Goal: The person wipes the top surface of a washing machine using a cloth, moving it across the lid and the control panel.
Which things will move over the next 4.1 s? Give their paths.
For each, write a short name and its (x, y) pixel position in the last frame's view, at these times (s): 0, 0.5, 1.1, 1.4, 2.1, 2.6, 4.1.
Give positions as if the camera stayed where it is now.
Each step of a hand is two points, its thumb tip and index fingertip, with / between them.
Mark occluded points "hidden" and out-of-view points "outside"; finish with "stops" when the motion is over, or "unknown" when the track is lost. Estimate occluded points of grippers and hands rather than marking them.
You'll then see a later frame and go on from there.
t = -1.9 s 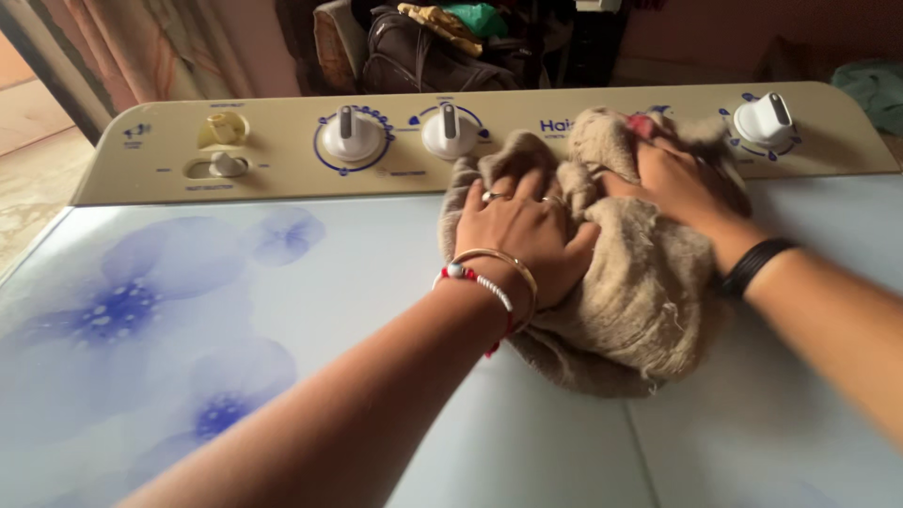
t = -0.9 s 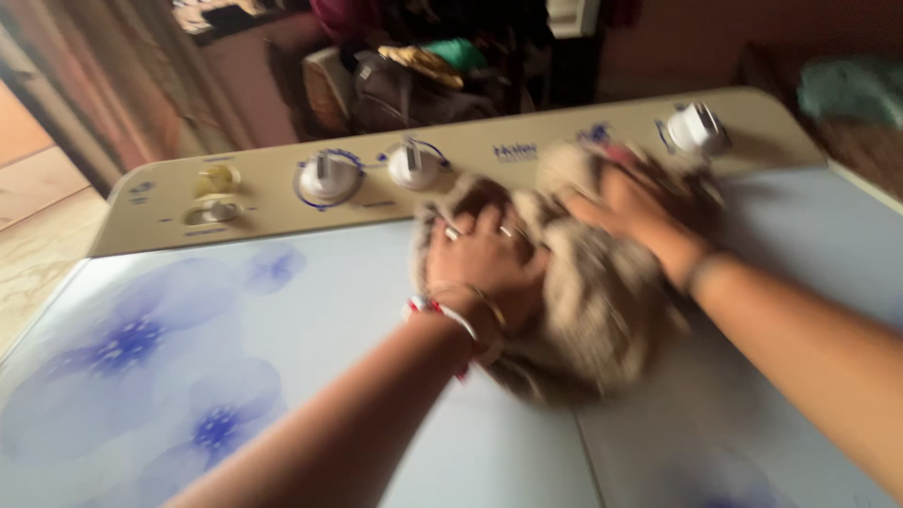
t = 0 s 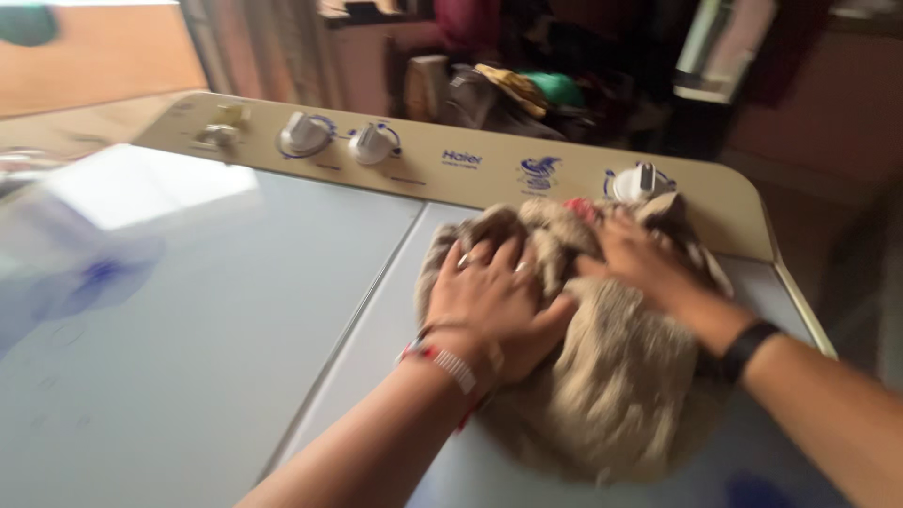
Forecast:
beige cloth: (581, 332) (615, 239) (629, 218) (619, 208) (520, 404) (454, 385) (367, 291)
left hand: (574, 303)/(527, 255) (636, 219)/(580, 166) (644, 198)/(580, 135) (636, 185)/(573, 128) (518, 437)/(444, 341) (428, 349)/(358, 284) (293, 246)/(285, 206)
right hand: (571, 265)/(585, 214) (615, 204)/(633, 151) (619, 183)/(628, 124) (622, 161)/(635, 125) (572, 416)/(577, 303) (451, 331)/(448, 258) (388, 225)/(426, 193)

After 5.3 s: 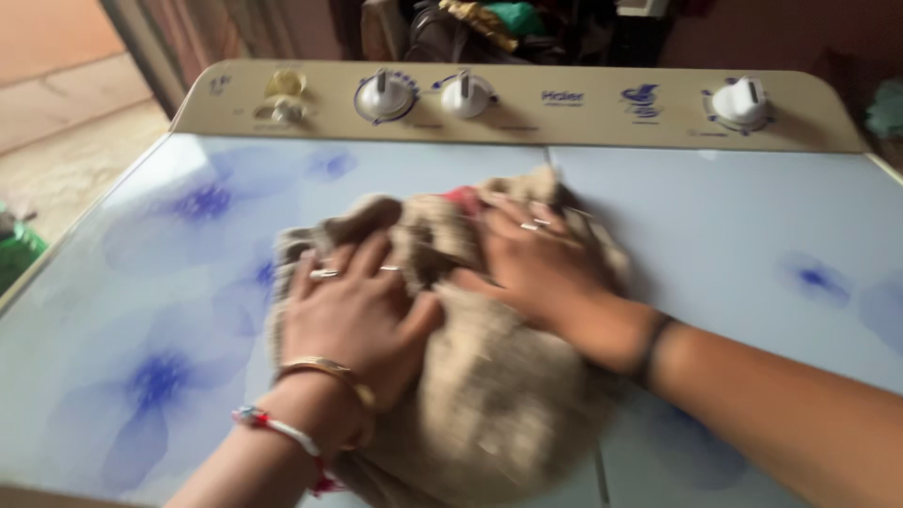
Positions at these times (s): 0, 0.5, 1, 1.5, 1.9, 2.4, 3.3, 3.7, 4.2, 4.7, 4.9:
beige cloth: (454, 339) (277, 307) (231, 372) (208, 352) (208, 348) (221, 240) (341, 273) (302, 233) (375, 290) (416, 272) (392, 273)
left hand: (437, 297)/(404, 256) (225, 280)/(190, 244) (163, 347)/(129, 331) (131, 324)/(114, 333) (131, 322)/(107, 312) (166, 205)/(143, 191) (296, 237)/(285, 227) (261, 202)/(253, 192) (334, 246)/(318, 237) (379, 227)/(359, 220) (363, 234)/(337, 232)
right hand: (464, 284)/(495, 230) (276, 251)/(285, 191) (209, 326)/(184, 251) (172, 300)/(148, 240) (179, 302)/(156, 237) (200, 198)/(186, 165) (344, 203)/(353, 184) (315, 178)/(308, 164) (361, 228)/(379, 169) (415, 210)/(431, 169) (413, 197)/(409, 165)

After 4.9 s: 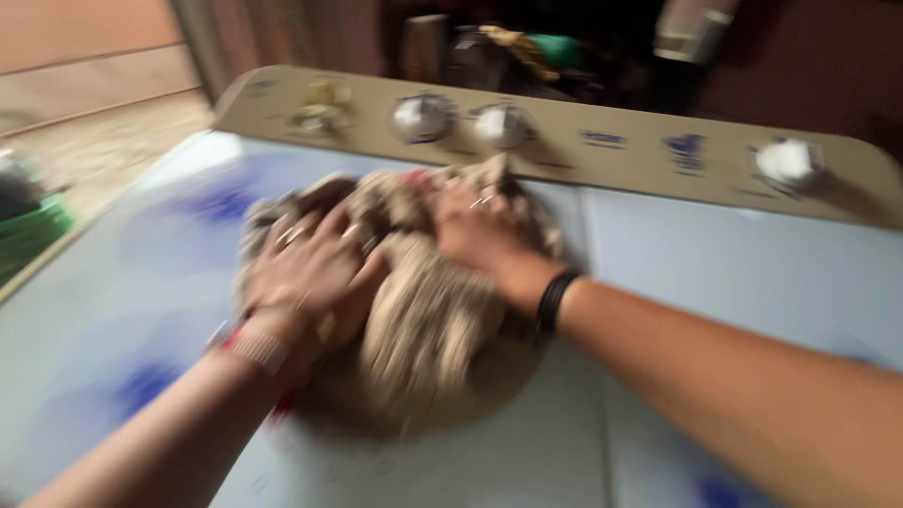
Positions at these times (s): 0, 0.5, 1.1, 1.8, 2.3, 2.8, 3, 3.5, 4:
beige cloth: (406, 294) (591, 299) (651, 303) (689, 345) (756, 325) (729, 354) (676, 315) (615, 351) (343, 329)
left hand: (383, 254)/(359, 246) (583, 248)/(552, 243) (657, 255)/(614, 248) (717, 292)/(667, 273) (787, 260)/(739, 242) (755, 312)/(699, 269) (682, 259)/(633, 252) (599, 327)/(560, 256) (300, 283)/(284, 231)
right hand: (439, 219)/(439, 187) (606, 237)/(616, 215) (682, 260)/(695, 229) (698, 285)/(722, 259) (758, 257)/(778, 227) (741, 316)/(763, 244) (702, 238)/(696, 228) (651, 312)/(673, 239) (376, 318)/(380, 242)

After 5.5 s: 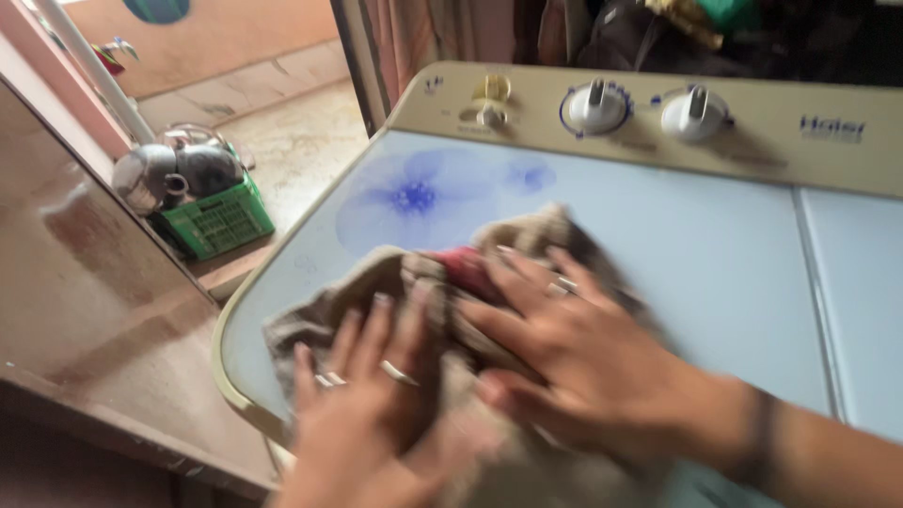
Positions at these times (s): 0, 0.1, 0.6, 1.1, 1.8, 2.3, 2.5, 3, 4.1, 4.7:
beige cloth: (463, 381) (492, 380) (435, 307) (407, 264) (422, 199) (473, 147) (477, 123) (482, 149) (484, 128) (444, 177)
left hand: (484, 423)/(417, 296) (521, 435)/(452, 287) (426, 302)/(416, 217) (400, 230)/(408, 165) (401, 157)/(398, 123) (461, 120)/(436, 60) (466, 103)/(447, 45) (468, 127)/(465, 72) (463, 105)/(464, 56) (407, 154)/(412, 122)
right hand: (497, 393)/(480, 301) (503, 407)/(497, 297) (439, 281)/(432, 219) (408, 205)/(450, 177) (413, 146)/(451, 122) (507, 144)/(468, 110) (490, 101)/(537, 54) (496, 129)/(523, 96) (498, 131)/(520, 111) (437, 172)/(465, 123)

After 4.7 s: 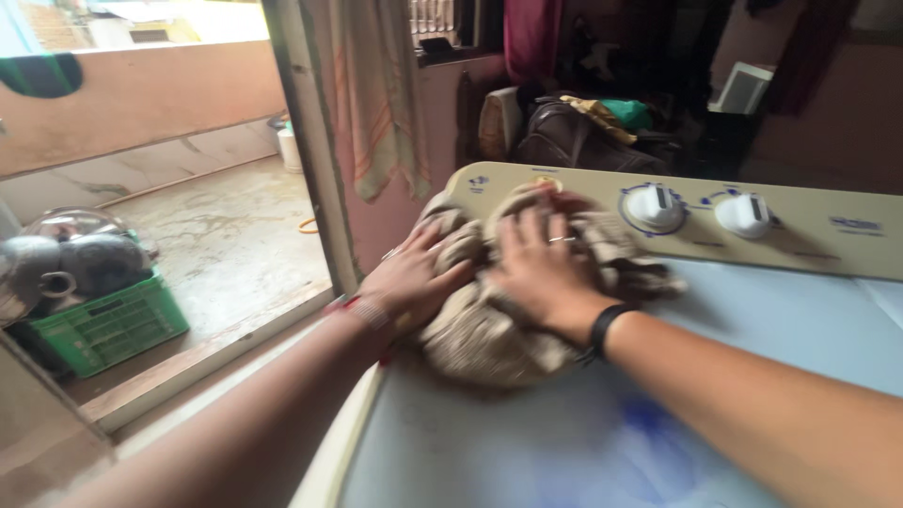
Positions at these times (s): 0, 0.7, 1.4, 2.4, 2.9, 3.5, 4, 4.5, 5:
beige cloth: (505, 285) (630, 241) (615, 233) (618, 245) (788, 388) (726, 251) (729, 237) (750, 255) (823, 300)
left hand: (478, 267)/(462, 228) (623, 231)/(612, 172) (638, 250)/(601, 191) (627, 240)/(600, 169) (829, 368)/(740, 277) (770, 247)/(738, 187) (737, 227)/(669, 174) (763, 248)/(694, 190) (850, 290)/(801, 237)
right hand: (490, 278)/(510, 223) (632, 239)/(653, 233) (634, 248)/(652, 225) (630, 242)/(653, 227) (813, 359)/(824, 288) (718, 243)/(741, 231) (717, 206)/(730, 181) (729, 249)/(736, 204) (820, 286)/(836, 281)

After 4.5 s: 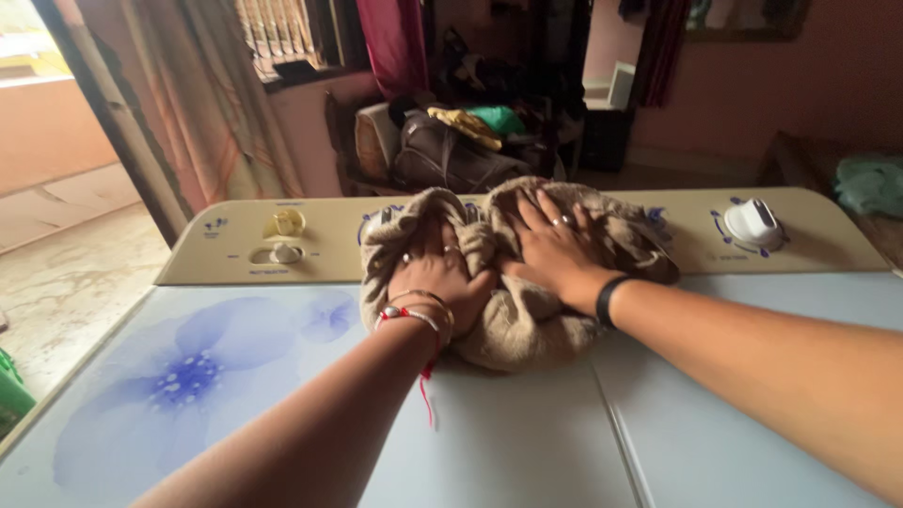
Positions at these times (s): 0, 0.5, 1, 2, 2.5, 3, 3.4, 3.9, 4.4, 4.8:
beige cloth: (508, 272) (576, 310) (596, 294) (607, 331) (602, 244) (712, 396) (717, 259) (719, 262) (709, 247) (729, 295)
left hand: (495, 269)/(440, 215) (565, 304)/(540, 251) (598, 285)/(551, 246) (618, 330)/(579, 285) (581, 251)/(557, 213) (719, 396)/(657, 345) (786, 261)/(705, 200) (766, 265)/(703, 200) (753, 244)/(698, 180) (773, 289)/(704, 222)
right hand: (497, 267)/(508, 219) (583, 293)/(608, 284) (599, 274)/(616, 262) (605, 315)/(633, 308) (586, 238)/(590, 204) (720, 363)/(751, 359) (723, 256)/(745, 244) (709, 256)/(724, 235) (703, 246)/(718, 222) (734, 280)/(748, 260)

